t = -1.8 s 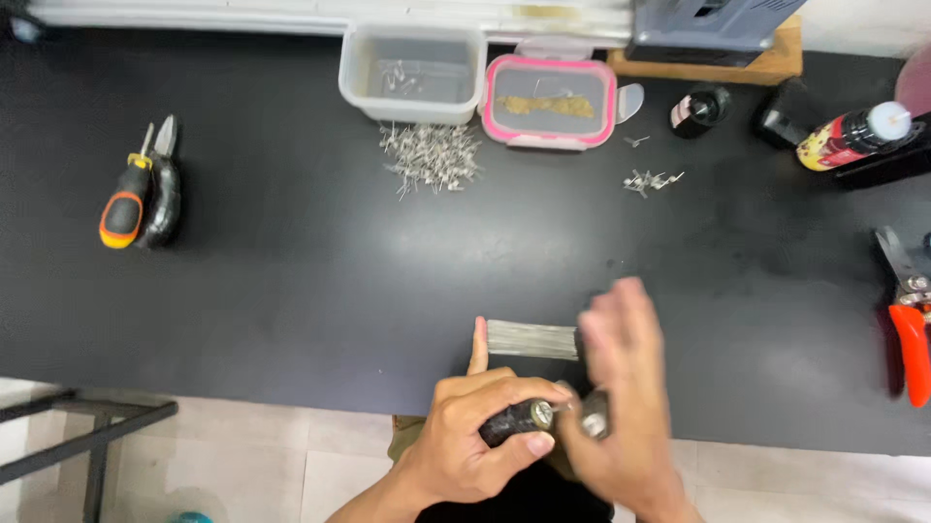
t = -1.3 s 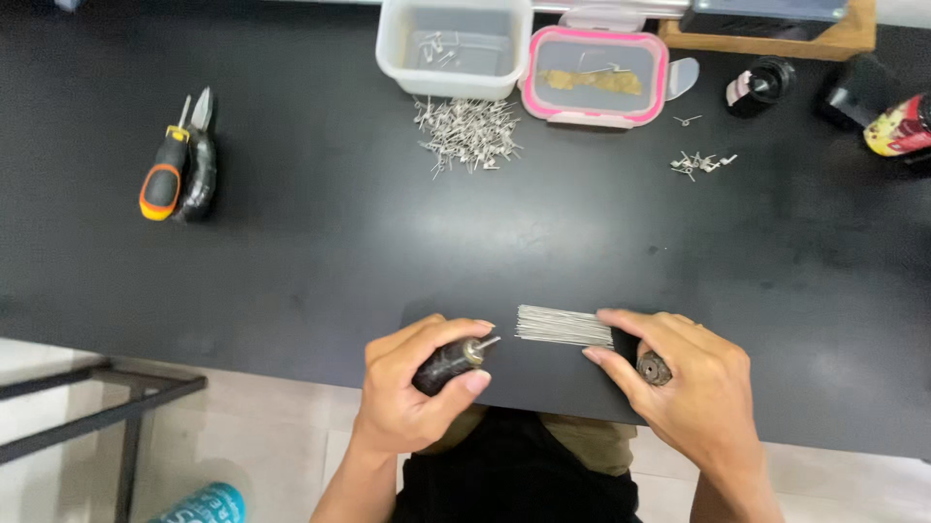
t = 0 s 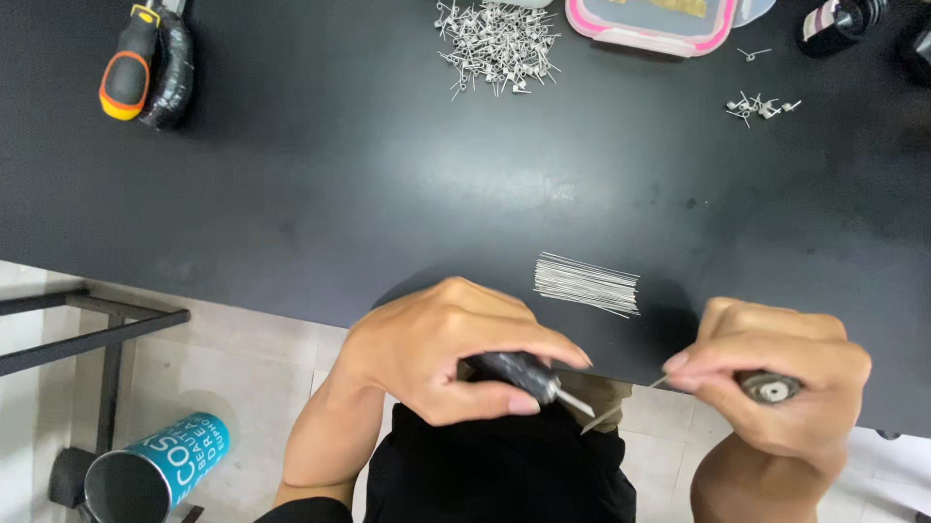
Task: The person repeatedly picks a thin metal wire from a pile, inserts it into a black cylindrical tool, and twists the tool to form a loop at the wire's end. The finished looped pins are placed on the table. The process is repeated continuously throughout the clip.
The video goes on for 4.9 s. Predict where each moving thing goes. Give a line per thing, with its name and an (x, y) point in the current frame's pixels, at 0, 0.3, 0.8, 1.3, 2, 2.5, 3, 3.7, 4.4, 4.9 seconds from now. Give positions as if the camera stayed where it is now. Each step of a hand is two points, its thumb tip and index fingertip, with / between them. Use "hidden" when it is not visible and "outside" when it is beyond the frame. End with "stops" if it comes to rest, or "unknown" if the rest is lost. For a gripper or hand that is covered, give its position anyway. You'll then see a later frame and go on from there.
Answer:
black cylindrical tool with metal pin: (514, 372) (533, 399) (543, 401) (565, 362) (573, 360) (580, 366) (584, 369) (586, 355) (585, 351) (599, 364)
dark worn twisting tool with hole: (768, 386) (731, 382) (733, 380) (682, 384) (650, 374) (656, 377) (655, 378) (659, 356) (654, 342) (662, 366)
thin metal wire: (624, 405) (603, 403) (616, 393) (629, 316) (614, 306) (620, 309) (610, 316) (606, 389) (615, 378) (620, 371)
left hand: (541, 402)/(579, 363) (556, 439)/(610, 389) (565, 437)/(609, 412) (605, 389)/(626, 335) (597, 376)/(614, 331) (605, 381)/(618, 334) (607, 387)/(611, 339) (553, 344)/(637, 327) (590, 350)/(623, 309) (594, 379)/(614, 328)
right hand: (674, 367)/(678, 366) (640, 368)/(640, 368) (643, 365)/(644, 369) (660, 415)/(719, 371) (641, 389)/(685, 375) (654, 385)/(694, 384) (647, 395)/(689, 377) (718, 376)/(642, 305) (710, 350)/(637, 290) (654, 358)/(635, 355)

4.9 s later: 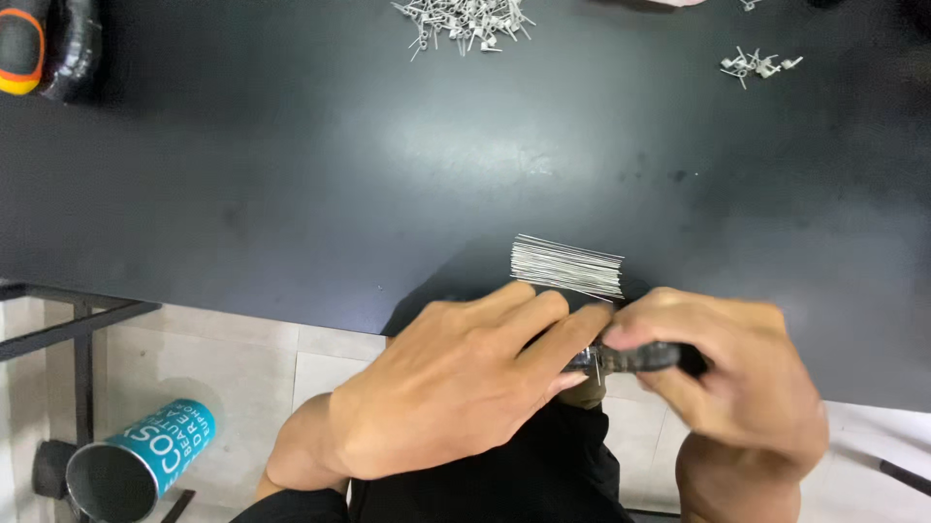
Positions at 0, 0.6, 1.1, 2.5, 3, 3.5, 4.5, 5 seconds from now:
black cylindrical tool with metal pin: (575, 359) (547, 350) (533, 341) (488, 354) (518, 399) (521, 401) (516, 400) (538, 364)
dark worn twisting tool with hole: (643, 356) (690, 340) (697, 313) (777, 355) (733, 362) (729, 362) (721, 354) (657, 374)
thin metal wire: (598, 366) (587, 348) (573, 337) hidden hidden hidden hidden hidden
thin metal wire: hidden hidden hidden (625, 361) (592, 397) (598, 387) (598, 378) (599, 311)
left hand: (571, 375)/(590, 321) (568, 398)/(597, 279) (563, 346)/(561, 322) (520, 381)/(564, 332) (540, 434)/(602, 388) (540, 436)/(590, 406) (537, 432)/(584, 405) (573, 382)/(597, 330)
right hand: (634, 346)/(614, 345) (674, 361)/(720, 314) (641, 269)/(655, 272) (686, 332)/(690, 327) (639, 359)/(640, 352) (637, 355)/(637, 350) (628, 355)/(641, 354) (629, 404)/(694, 364)

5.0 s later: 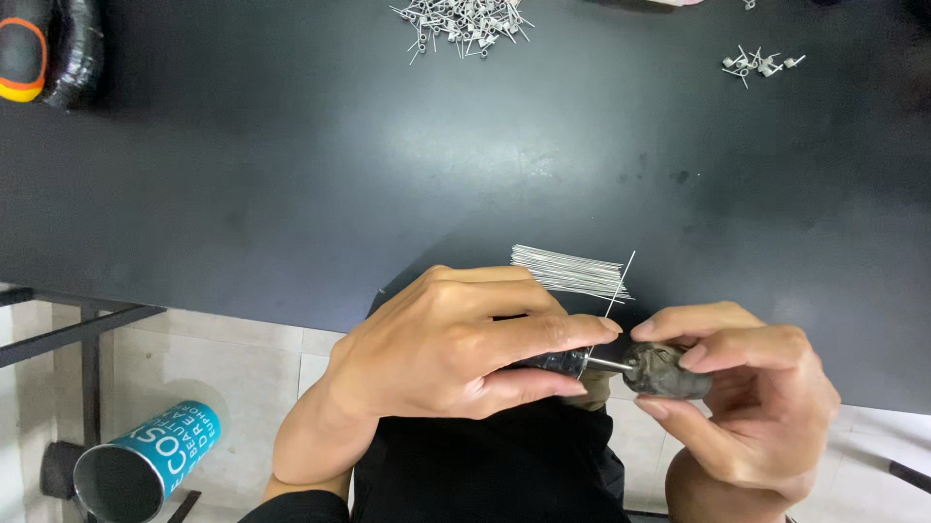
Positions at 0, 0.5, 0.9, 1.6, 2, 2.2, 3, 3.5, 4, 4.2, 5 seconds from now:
black cylindrical tool with metal pin: (547, 362) (560, 361) (592, 389) (560, 355) (557, 348) (580, 363) (567, 355) (548, 335) (513, 299) (452, 199) (502, 346)
dark worn twisting tool with hole: (668, 372) (646, 367) (658, 383) (660, 363) (650, 346) (642, 353) (640, 354) (728, 300) (706, 306) (690, 315) (796, 340)
thin metal wire: (610, 308) (605, 300) (602, 306) (597, 317) (589, 315) (595, 373) (595, 355) (584, 333) (552, 293) (476, 187) hidden
left hand: (583, 380)/(608, 327) (587, 382)/(605, 323) (594, 384)/(632, 330) (565, 353)/(661, 325) (559, 359)/(617, 333) (576, 368)/(609, 316) (573, 389)/(613, 262) (568, 350)/(595, 283) (538, 312)/(543, 276) (467, 215)/(497, 156) (535, 375)/(584, 320)
right hand: (638, 402)/(706, 362) (634, 385)/(694, 369) (696, 397)/(662, 372) (712, 345)/(618, 367) (704, 346)/(666, 379) (633, 377)/(633, 346) (622, 378)/(650, 322) (667, 261)/(699, 264) (658, 262)/(662, 268) (612, 291)/(642, 252) (684, 306)/(701, 304)

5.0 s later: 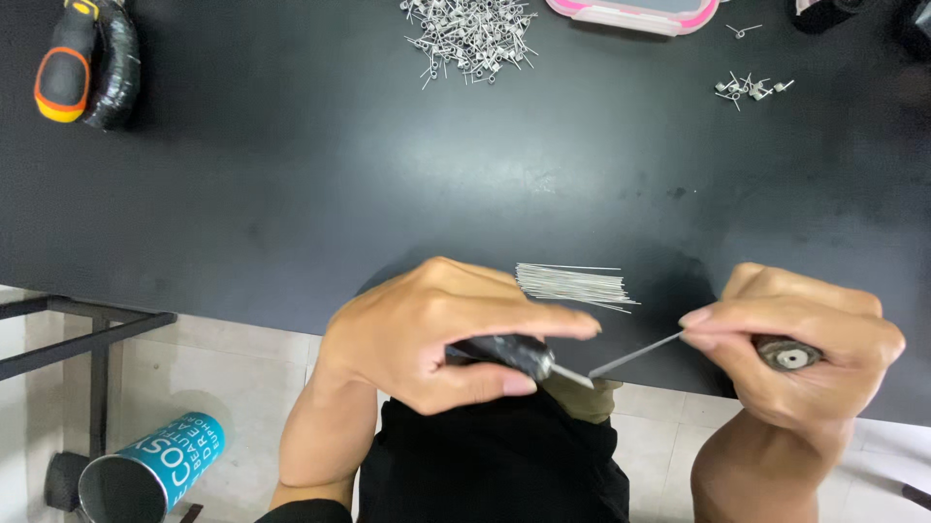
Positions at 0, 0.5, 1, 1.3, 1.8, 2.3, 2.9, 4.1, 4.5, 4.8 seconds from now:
black cylindrical tool with metal pin: (506, 353) (527, 394) (526, 393) (524, 392) (525, 393) (544, 360) (556, 362) (588, 378) (584, 374) (581, 370)
dark worn twisting tool with hole: (787, 352) (732, 364) (726, 363) (725, 362) (720, 362) (661, 368) (638, 368) (642, 369) (640, 358) (641, 361)
thin metal wire: (636, 354) (599, 391) (593, 392) (591, 391) (592, 391) (605, 314) (599, 307) hidden (601, 377) (596, 380)
left hand: (538, 381)/(584, 329) (551, 429)/(613, 376) (549, 430)/(599, 393) (550, 426)/(599, 389) (551, 427)/(597, 390) (584, 395)/(605, 329) (582, 382)/(598, 325) (572, 385)/(647, 302) (568, 374)/(639, 317) (573, 373)/(620, 294)
right hand: (681, 319)/(696, 316) (645, 344)/(641, 350) (637, 347)/(635, 349) (637, 340)/(637, 347) (636, 345)/(632, 349) (654, 395)/(698, 362) (626, 387)/(660, 372) (645, 401)/(628, 349) (670, 365)/(633, 367) (630, 374)/(634, 344)

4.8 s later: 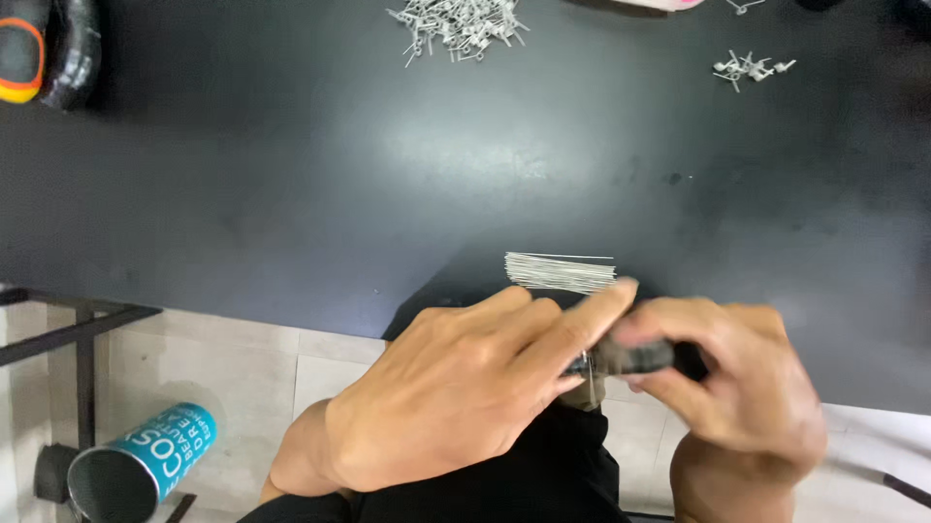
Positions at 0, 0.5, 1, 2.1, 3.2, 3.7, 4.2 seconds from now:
black cylindrical tool with metal pin: (573, 365) (572, 363) (543, 357) (476, 267) (513, 390) (517, 398) (520, 402)
dark worn twisting tool with hole: (634, 354) (626, 353) (691, 344) (700, 319) (753, 379) (734, 367) (735, 365)
thin metal wire: (589, 375) (585, 361) (580, 355) (510, 263) hidden hidden hidden
left hand: (565, 367)/(614, 287) (574, 384)/(629, 278) (559, 394)/(593, 275) (507, 274)/(518, 251) (537, 426)/(601, 374) (545, 438)/(602, 394) (545, 440)/(593, 411)
right hand: (623, 368)/(628, 337) (656, 356)/(633, 373) (680, 365)/(730, 321) (643, 274)/(651, 268) (654, 361)/(652, 362) (642, 354)/(638, 354) (643, 350)/(641, 352)

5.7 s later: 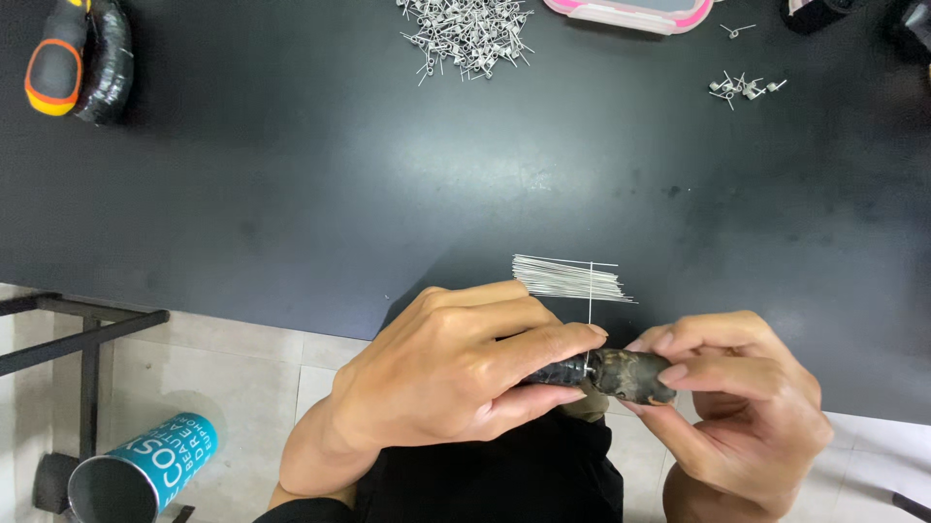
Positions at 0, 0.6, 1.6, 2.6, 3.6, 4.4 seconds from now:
black cylindrical tool with metal pin: (553, 372) (586, 400) (555, 349) (556, 372) (513, 306) (473, 303)
dark worn twisting tool with hole: (634, 376) (638, 383) (636, 350) (664, 372) (694, 320) (730, 332)
thin metal wire: (591, 312) hidden hidden (592, 368) (548, 299) hidden
left hand: (577, 383)/(589, 333) (578, 387)/(617, 341) (552, 355)/(596, 333) (574, 411)/(600, 294) (533, 313)/(543, 292) (520, 320)/(534, 278)
right hand: (623, 388)/(677, 376) (627, 426)/(652, 376) (703, 356)/(616, 309) (645, 396)/(672, 343) (643, 278)/(649, 271) (648, 285)/(650, 297)

